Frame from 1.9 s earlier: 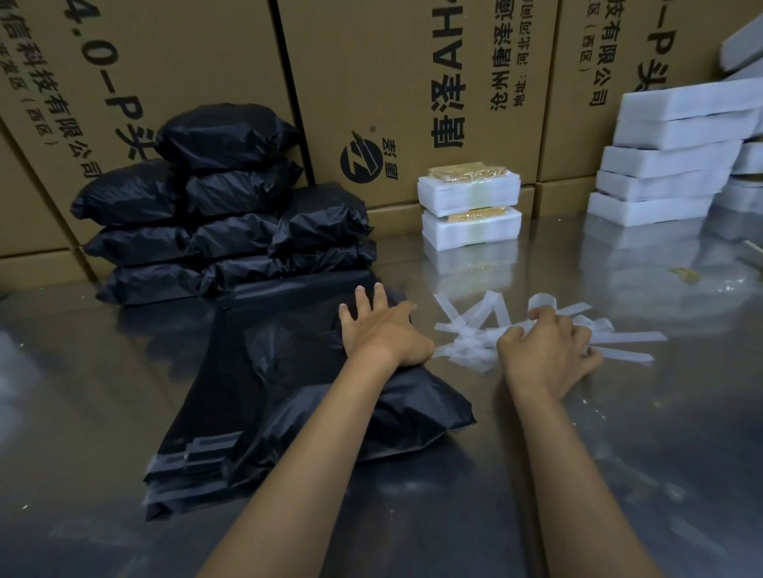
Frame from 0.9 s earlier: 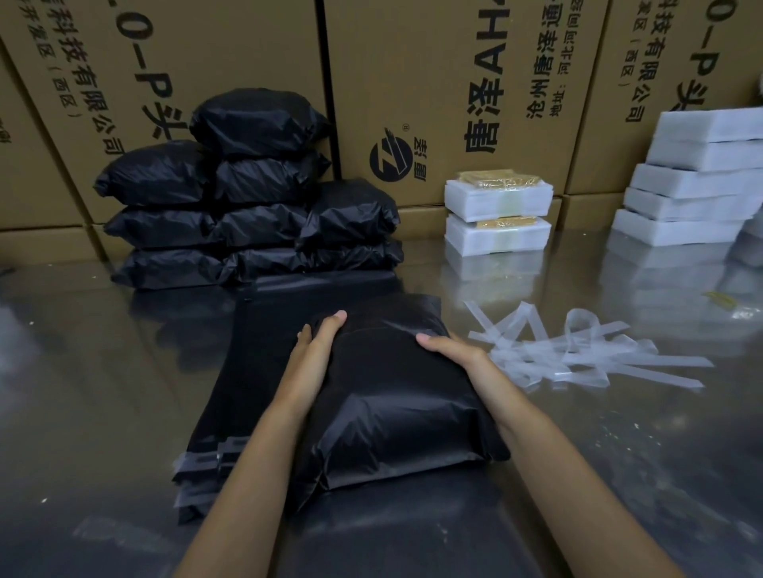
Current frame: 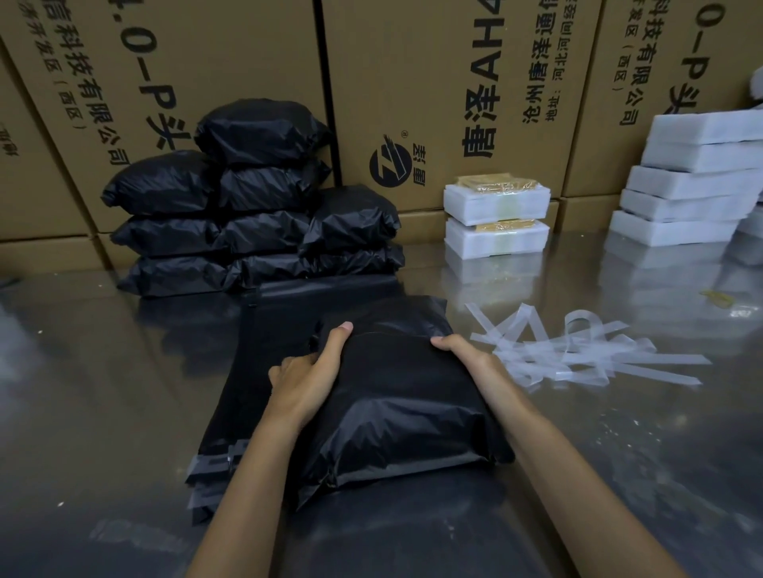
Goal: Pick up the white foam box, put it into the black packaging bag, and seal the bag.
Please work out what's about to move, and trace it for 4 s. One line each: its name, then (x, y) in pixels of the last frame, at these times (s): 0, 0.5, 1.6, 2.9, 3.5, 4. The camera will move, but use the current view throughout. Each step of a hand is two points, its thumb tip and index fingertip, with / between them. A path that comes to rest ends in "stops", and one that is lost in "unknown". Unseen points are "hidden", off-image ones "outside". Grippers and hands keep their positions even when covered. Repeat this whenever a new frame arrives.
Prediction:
filled black packaging bag: (397, 391) (394, 365) (395, 337) (403, 333) (392, 201) (348, 178)
left hand: (346, 317)/(343, 358) (350, 306)/(334, 308) (330, 324)/(354, 323) (330, 320)/(330, 335) (339, 316)/(337, 327) (338, 312)/(339, 323)
right hand: (427, 337)/(416, 354) (429, 328)/(415, 328) (453, 328)/(436, 329) (454, 323)/(448, 327) (439, 201)/(435, 206) (368, 155)/(384, 178)

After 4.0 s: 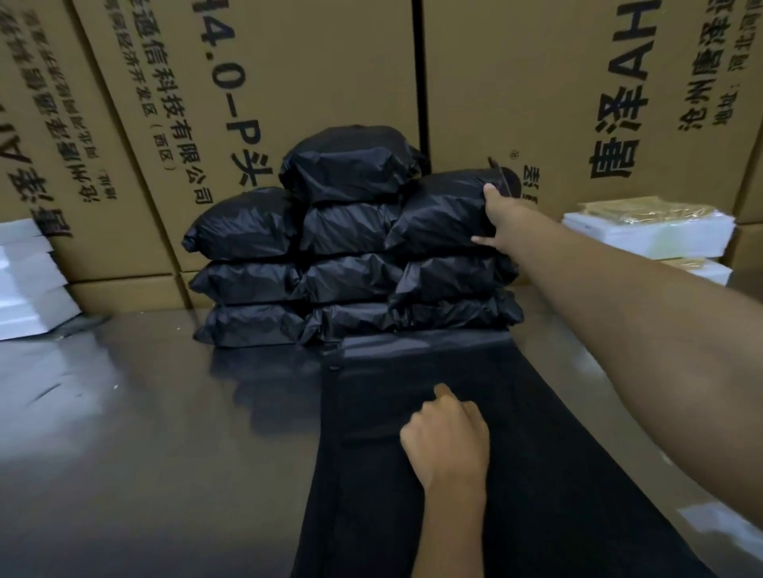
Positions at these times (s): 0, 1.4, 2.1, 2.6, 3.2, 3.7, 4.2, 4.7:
white foam box with taped wooden frame: (650, 230) (650, 230) (650, 230) (647, 236) (643, 243) (692, 334) (674, 476) (682, 454)
left hand: (449, 395)/(451, 411) (453, 396)/(449, 413) (530, 379)/(511, 366) (558, 349)/(538, 350) (557, 350)/(540, 354) (617, 306)/(636, 310) (679, 510)/(613, 485) (539, 569)/(508, 495)
right hand: (484, 184)/(499, 210) (473, 329)/(455, 280) (561, 316)/(562, 332) unknown

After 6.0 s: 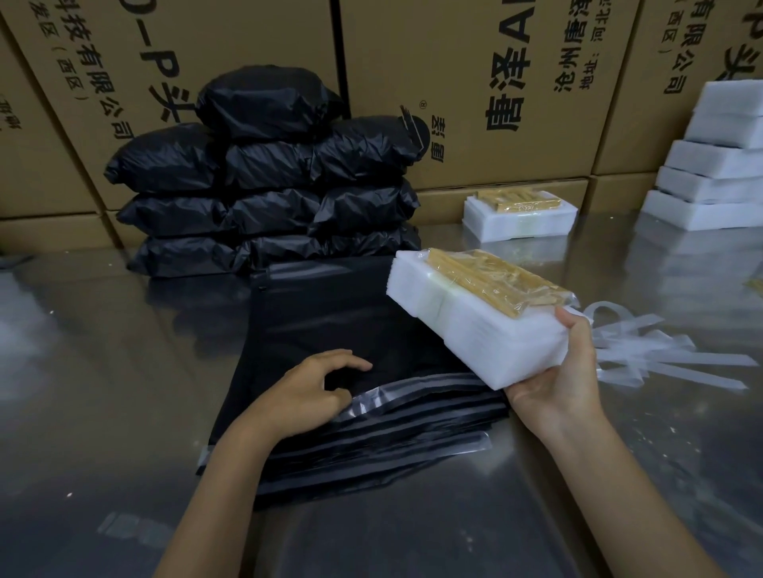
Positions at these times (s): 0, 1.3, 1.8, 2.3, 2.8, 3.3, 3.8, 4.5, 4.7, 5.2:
white foam box with taped wooden frame: (480, 313) (486, 310) (479, 328) (470, 348) (445, 342) (375, 370) (385, 353) (389, 353) (380, 353) (372, 312)
black packaging bag: (346, 337) (349, 333) (314, 330) (324, 323) (323, 324) (343, 300) (357, 286) (344, 291) (348, 293) (347, 284)
left hand: (343, 394)/(377, 367) (287, 373)/(331, 344) (362, 364)/(371, 342) (344, 359)/(354, 286) (356, 358)/(371, 280) (302, 314)/(301, 287) (382, 257)/(385, 251) (305, 335)/(286, 306) (292, 350)/(285, 341) (292, 344)/(300, 330)
right hand: (551, 307)/(522, 301) (567, 303)/(530, 295) unknown

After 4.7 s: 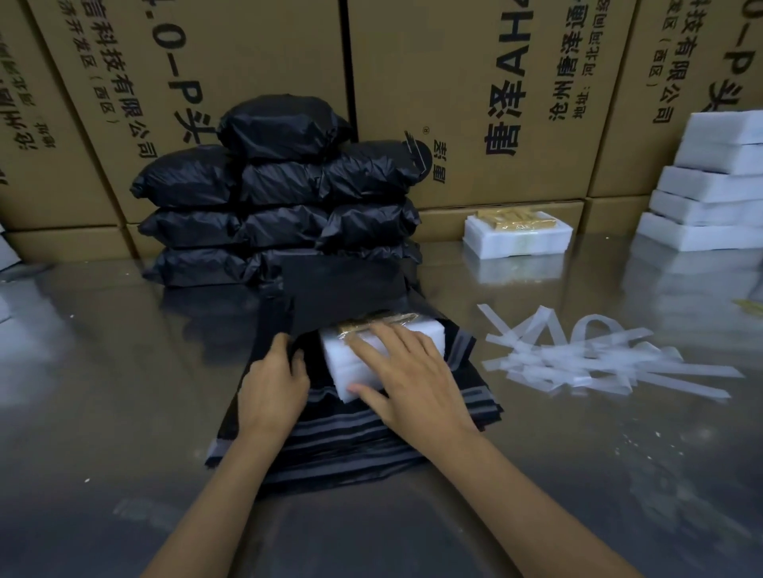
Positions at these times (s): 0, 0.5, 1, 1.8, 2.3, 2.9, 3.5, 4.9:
white foam box with taped wooden frame: (379, 352) (377, 318) (376, 320) (376, 354) (375, 373) hidden hidden hidden
black packaging bag: (352, 304) (345, 295) (353, 295) (365, 330) (367, 342) (379, 331) (386, 328) (391, 354)
left hand: (298, 353)/(291, 344) (298, 347)/(305, 335) (346, 342)/(308, 306) (297, 369)/(299, 366) (300, 388)/(308, 376) (347, 363)/(324, 302) (341, 339)/(334, 312) (291, 369)/(311, 353)
right hand: (354, 384)/(356, 338) (343, 331)/(356, 300) (426, 320)/(428, 313) (453, 361)/(447, 367) (386, 378)/(424, 316) (435, 350)/(449, 335) (458, 347)/(441, 324) (469, 450)/(442, 436)

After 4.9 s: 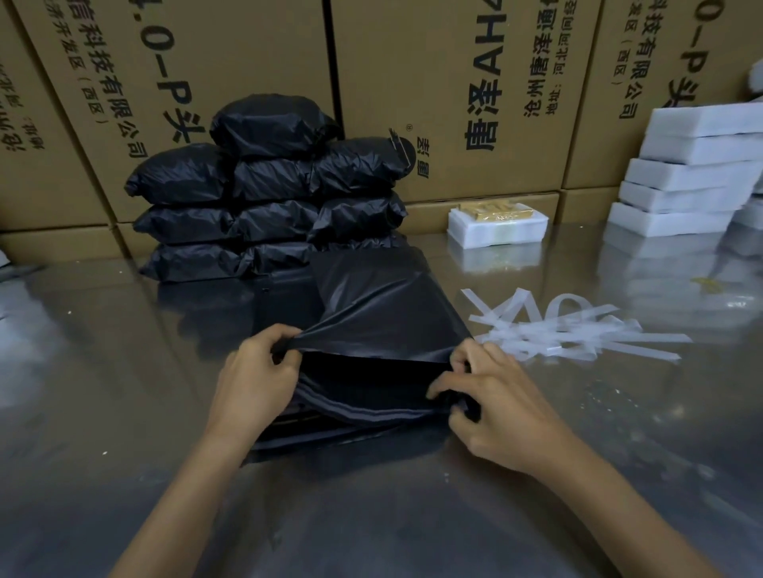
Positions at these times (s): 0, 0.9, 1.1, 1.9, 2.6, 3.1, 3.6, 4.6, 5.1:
black packaging bag: (381, 328) (395, 334) (385, 320) (385, 337) (384, 338) (383, 305) (381, 308) (384, 356) (390, 355)
left hand: (292, 344)/(309, 330) (394, 244)/(352, 227) (388, 280)/(333, 264) (370, 352)/(348, 301) (310, 367)/(327, 354) (314, 252)/(320, 269) (329, 287)/(328, 308) (296, 312)/(320, 315) (302, 324)/(306, 310)
right hand: (453, 408)/(429, 398) (367, 245)/(410, 210) (375, 301)/(415, 276) (406, 344)/(428, 291) (500, 418)/(462, 375) (450, 268)/(446, 289) (441, 300)/(440, 311) (298, 330)/(308, 322) (330, 309)/(335, 304)

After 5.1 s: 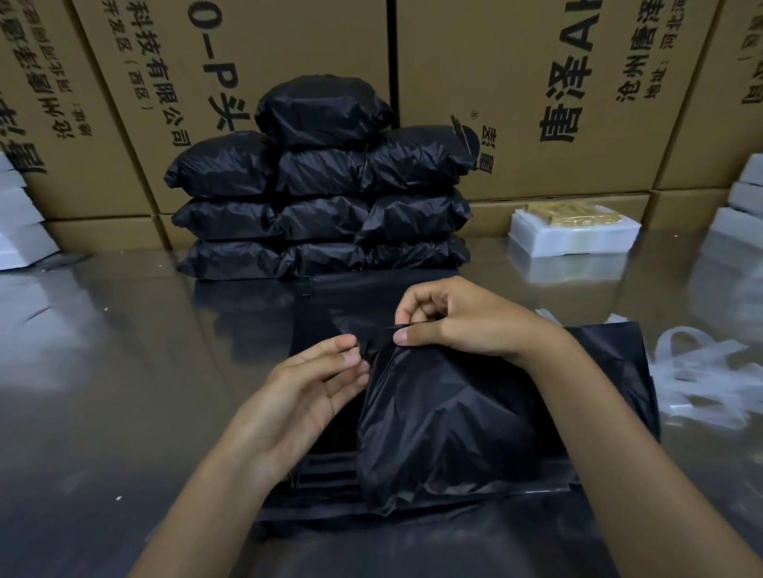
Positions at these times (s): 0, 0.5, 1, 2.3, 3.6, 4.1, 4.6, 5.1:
black packaging bag: (471, 411) (468, 409) (466, 409) (462, 410) (462, 412) (491, 406) (488, 392) (481, 403)
translucent adhesive liner strip: hidden hidden hidden hidden (464, 307) (551, 319) (645, 351) hidden
left hand: (358, 363)/(361, 341) (364, 350)/(378, 342) (352, 351)/(370, 339) (354, 344)/(357, 347) (365, 385)/(367, 403) (448, 347)/(461, 317) (610, 365)/(564, 327) (588, 350)/(596, 340)
right hand: (391, 341)/(397, 334) (375, 338)/(361, 328) (357, 333)/(354, 333) (354, 287)/(355, 339) (471, 267)/(493, 306) (570, 299)/(575, 334) (662, 321)/(645, 344) (572, 324)/(537, 330)

